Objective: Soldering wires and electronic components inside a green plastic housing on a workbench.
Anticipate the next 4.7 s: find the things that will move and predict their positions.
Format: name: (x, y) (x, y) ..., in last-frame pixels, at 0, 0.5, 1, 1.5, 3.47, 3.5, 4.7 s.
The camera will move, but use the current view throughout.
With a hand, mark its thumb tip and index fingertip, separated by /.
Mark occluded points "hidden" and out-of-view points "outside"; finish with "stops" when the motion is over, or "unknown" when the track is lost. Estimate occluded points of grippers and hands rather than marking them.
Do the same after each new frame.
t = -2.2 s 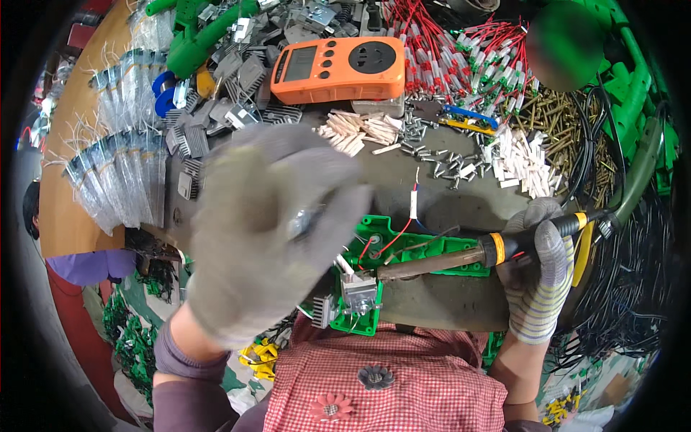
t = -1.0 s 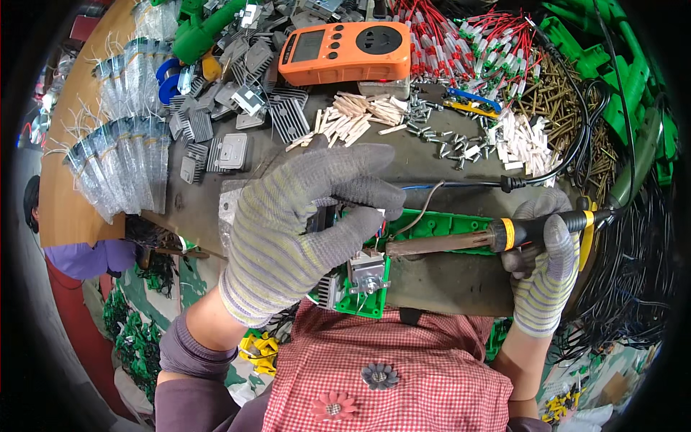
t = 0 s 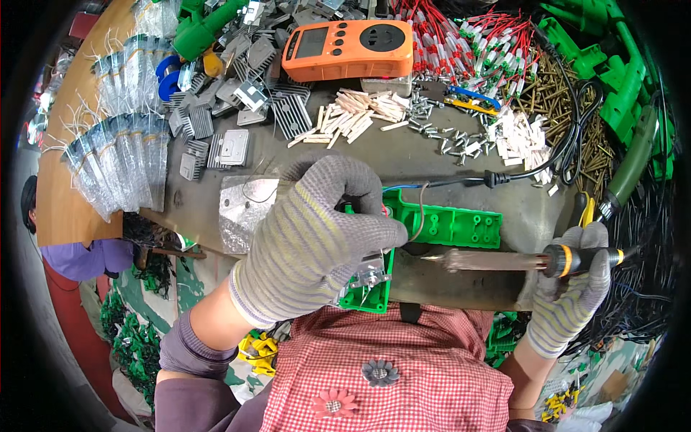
soldering iron with black and yellow handle: (559, 260) (563, 255) (562, 256) (540, 236) (548, 264) (555, 263) (475, 109)
black power cord with blue and brown leads: (493, 178) (495, 180) (492, 176) (490, 174) (494, 178) (494, 179) (447, 186)
left hand: (378, 243)/(387, 238) (385, 260)/(400, 246) (369, 235)/(384, 218) (350, 216)/(390, 205) (378, 251)/(397, 238) (385, 257)/(408, 244) (352, 224)/(369, 195)
right hand: (608, 257)/(589, 235) (609, 246)/(592, 219) (608, 238)/(589, 216) (586, 224)/(569, 195) (596, 253)/(578, 234) (603, 253)/(586, 235) (417, 252)/(462, 195)

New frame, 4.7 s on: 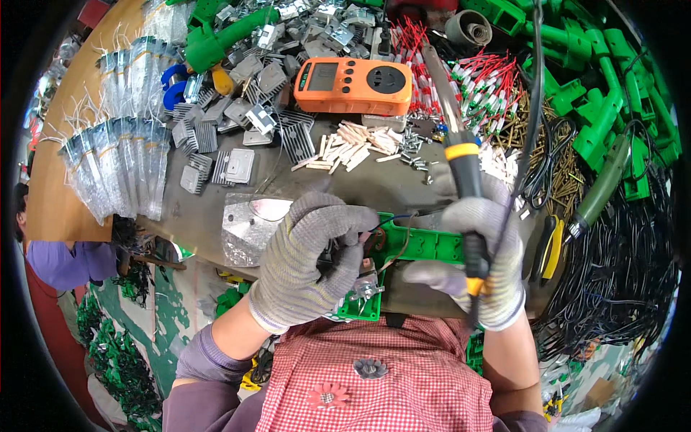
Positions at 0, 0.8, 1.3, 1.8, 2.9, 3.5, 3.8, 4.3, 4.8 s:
soldering iron with black and yellow handle: (462, 151) (448, 130) (493, 139) (571, 214) (486, 265) (489, 269) (489, 270) (493, 269) (487, 271)
black power cord with blue and brown leads: (432, 211) (410, 215) (463, 209) (480, 206) (468, 200) stops
left hand: (352, 242)/(371, 218) (365, 256)/(372, 202) (364, 245)/(389, 182) (361, 239)/(388, 176) (366, 262)/(369, 200) (359, 263)/(367, 206) stops
right hand: (409, 266)/(448, 220) (408, 232)/(424, 186) (419, 243)/(476, 190) (623, 263)/(597, 232) (543, 253)/(528, 240) (548, 256)/(533, 248) (547, 262)/(534, 250) (548, 258)/(535, 246) (547, 261)/(529, 251)

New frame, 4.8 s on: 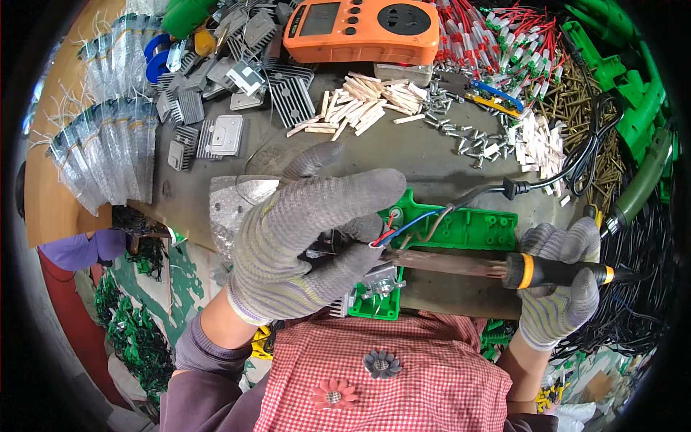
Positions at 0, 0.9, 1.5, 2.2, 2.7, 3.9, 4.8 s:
soldering iron with black and yellow handle: (521, 271) (581, 142) (466, 110) (561, 176) (553, 178) (575, 284) (522, 281)
green plastic housing with metal heating plate: (407, 227) (405, 226) (405, 226) (402, 244) (397, 238) (403, 236) (403, 236)
black power cord with blue and brown leads: (513, 188) (511, 189) (539, 203) (508, 202) stops
white-sleeved indicator light with red wires: (383, 235) (381, 234) (391, 230) (395, 220) stops
thin solder wire: (241, 177) (241, 177) (241, 177) (241, 177) (241, 177) (260, 172) (261, 169)
left hand: (376, 252)/(379, 189) (364, 248)/(387, 179) (378, 234)/(400, 182) (363, 297)/(371, 274) (357, 297)/(369, 279) (267, 188)/(261, 156) (314, 239)/(324, 242)
right hand: (591, 274)/(570, 251) (568, 325)/(573, 210) (434, 214)/(441, 167) (472, 290)/(552, 254) (477, 276)/(550, 243) (622, 300)/(599, 274) (590, 288)/(564, 254)

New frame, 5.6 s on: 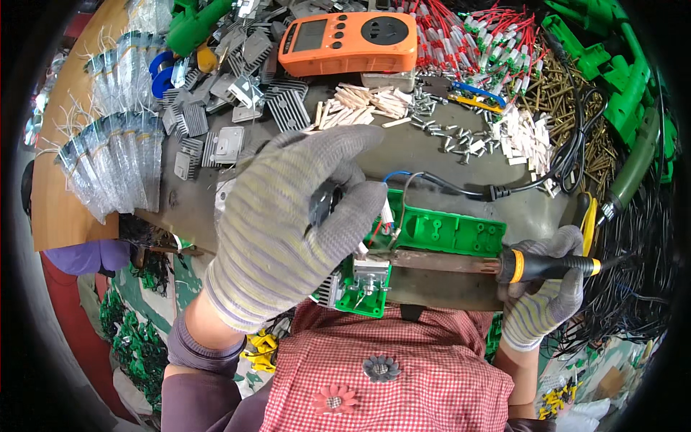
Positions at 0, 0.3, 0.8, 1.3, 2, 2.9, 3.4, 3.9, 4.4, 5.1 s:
soldering iron with black and yellow handle: (514, 266) (515, 264) (513, 263) (526, 272) (514, 269) (524, 286) stops
left hand: (363, 194)/(365, 141) (374, 218)/(382, 193) (378, 252)/(391, 231) (381, 250)/(387, 248) (378, 246)/(383, 243) (367, 273)/(392, 262) stops
right hand: (584, 269)/(555, 237) (585, 268)/(554, 244) (584, 269)/(554, 246) (598, 274)/(566, 257) (587, 275)/(555, 255) (595, 283)/(570, 267) (592, 286)/(569, 269) stops

